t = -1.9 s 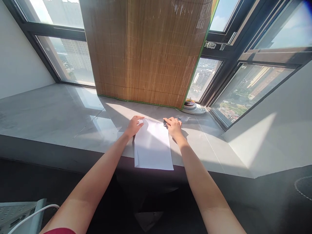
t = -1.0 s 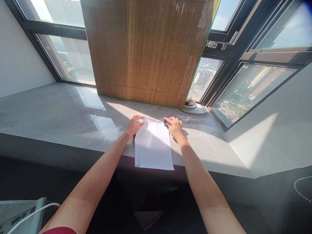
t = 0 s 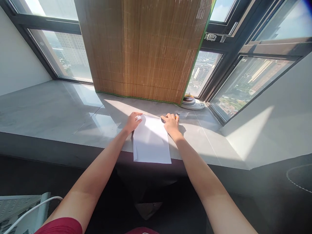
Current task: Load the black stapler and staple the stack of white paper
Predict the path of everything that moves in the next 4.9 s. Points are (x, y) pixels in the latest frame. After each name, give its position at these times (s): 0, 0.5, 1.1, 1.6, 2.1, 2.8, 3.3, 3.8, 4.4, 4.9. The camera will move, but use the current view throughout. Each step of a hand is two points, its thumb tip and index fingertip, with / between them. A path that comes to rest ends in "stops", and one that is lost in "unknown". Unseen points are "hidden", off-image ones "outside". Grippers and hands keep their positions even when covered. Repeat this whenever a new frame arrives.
black stapler with orange tip: (165, 120) (170, 117) (154, 122) (154, 123) (180, 122) (181, 125) stops
stack of white paper: (152, 140) (152, 139) (156, 141) (155, 140) (179, 138) stops
left hand: (141, 119)/(143, 115) (141, 119)/(143, 115) (142, 123)/(143, 121) (140, 119)/(142, 118) (140, 120)/(141, 119) (139, 118)/(141, 119) (139, 118)/(141, 118) (139, 118)/(141, 119) (139, 118)/(141, 119) (130, 116)/(133, 116)
right hand: (166, 122)/(160, 120) (173, 120)/(171, 115) (153, 125)/(152, 121) (155, 127)/(152, 121) (179, 127)/(178, 121) (202, 119)/(205, 126) (194, 124)/(199, 128) (194, 125)/(197, 129) (181, 117)/(180, 116) (177, 120)/(175, 114)

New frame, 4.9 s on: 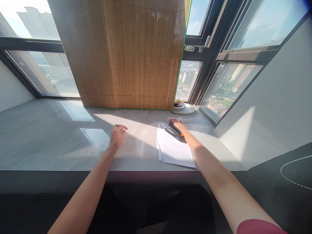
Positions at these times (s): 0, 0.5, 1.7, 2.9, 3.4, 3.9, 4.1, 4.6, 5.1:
black stapler with orange tip: (175, 131) (175, 131) (175, 131) (175, 131) (113, 134) (140, 134) (145, 134) stops
stack of white paper: (175, 146) hidden (107, 148) (107, 148) (109, 149) (138, 149) (144, 149) (146, 149) (145, 151)
left hand: (122, 130)/(126, 129) (81, 140)/(71, 140) (79, 139)/(71, 141) (85, 138)/(90, 135) (106, 145)/(106, 136) (134, 145)/(133, 135) (139, 145)/(137, 135) (142, 144)/(139, 134) (123, 137)/(121, 132)

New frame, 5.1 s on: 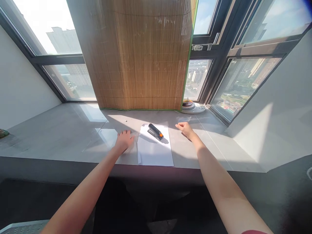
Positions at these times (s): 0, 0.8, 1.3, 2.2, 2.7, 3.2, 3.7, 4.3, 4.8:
black stapler with orange tip: (156, 132) (155, 132) (155, 131) (153, 135) (153, 135) (153, 131) (145, 136) (156, 130) (155, 129)
left hand: (134, 135)/(132, 131) (140, 143)/(143, 137) (141, 143)/(141, 134) (141, 144)/(140, 133) (141, 144)/(140, 133) (127, 128)/(132, 124) unknown
right hand: (175, 125)/(183, 128) (155, 139)/(157, 132) (159, 137)/(157, 134) (161, 133)/(155, 134) (158, 136)/(155, 132) (158, 135)/(154, 131) (155, 139)/(146, 140) (158, 134)/(156, 131) (148, 143)/(145, 140)

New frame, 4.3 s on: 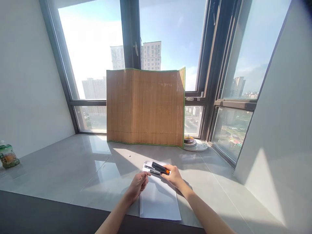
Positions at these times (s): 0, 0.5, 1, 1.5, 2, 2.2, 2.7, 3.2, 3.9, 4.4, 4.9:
left hand: (147, 172)/(150, 176) (151, 178)/(153, 183) (155, 186)/(154, 188) (155, 181)/(153, 188) (153, 179)/(153, 188) (151, 177)/(150, 187) (129, 157)/(131, 156) (129, 164)/(131, 165) (143, 169)/(145, 170) (146, 173)/(148, 174) (146, 175)/(148, 176)
right hand: (162, 175)/(160, 171) (152, 185)/(149, 181) (160, 173)/(157, 175) (186, 161)/(187, 161) (189, 162)/(190, 161) (191, 164)/(192, 163) (183, 163)/(184, 164) (176, 164)/(178, 165) (159, 175)/(158, 169) (159, 178)/(156, 174) (159, 179)/(156, 174)

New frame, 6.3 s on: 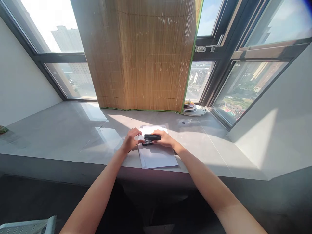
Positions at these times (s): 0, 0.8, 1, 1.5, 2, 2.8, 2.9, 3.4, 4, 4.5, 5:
black stapler with orange tip: (152, 139) (153, 140) (153, 139) (182, 140) (183, 140) (183, 140) (183, 140) (183, 140) (139, 139) (118, 139) (134, 139)
stack of white paper: (157, 149) (157, 149) (157, 148) (186, 149) (187, 149) (187, 149) (187, 149) (186, 150) (145, 147) (123, 146) (140, 147)
left hand: (144, 137)/(140, 136) (128, 134)/(125, 131) (129, 134)/(126, 130) (129, 134)/(125, 131) (128, 133)/(125, 131) (128, 134)/(125, 131) (128, 134)/(125, 131) (128, 134)/(125, 132) (107, 135)/(103, 131) (104, 135)/(103, 132) (103, 135)/(103, 132)
right hand: (152, 143)/(150, 139) (157, 135)/(154, 132) (156, 145)/(150, 137) (185, 147)/(179, 137) (202, 134)/(202, 138) (193, 127)/(194, 128) (185, 127)/(186, 124) (178, 129)/(179, 125) (143, 128)/(148, 122) (121, 127)/(126, 120) (138, 128)/(142, 122)

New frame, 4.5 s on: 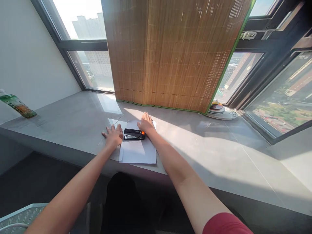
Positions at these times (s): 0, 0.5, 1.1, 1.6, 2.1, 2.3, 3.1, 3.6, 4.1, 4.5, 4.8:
black stapler with orange tip: (134, 135) (151, 137) (176, 140) (173, 140) (143, 139) (137, 134) (136, 134) (136, 134) (141, 133) (163, 138) (169, 140)
stack of white paper: (138, 142) (156, 146) (180, 150) (178, 149) (146, 148) (140, 143) (139, 142) (139, 142) (146, 141) (168, 146) (174, 149)
left hand: (120, 129)/(119, 125) (120, 129)/(119, 125) (120, 129)/(119, 125) (121, 129)/(119, 125) (121, 130)/(119, 126) (121, 131)/(119, 125) (121, 130)/(119, 126) (123, 131)/(125, 128) (137, 144)/(137, 133) (159, 149)/(160, 138) (165, 151)/(164, 140)
right hand: (138, 123)/(143, 115) (155, 125)/(159, 119) (178, 127)/(180, 122) (174, 127)/(176, 122) (148, 126)/(153, 119) (143, 123)/(147, 117) (235, 140)/(236, 143) (234, 142)/(235, 145) stops

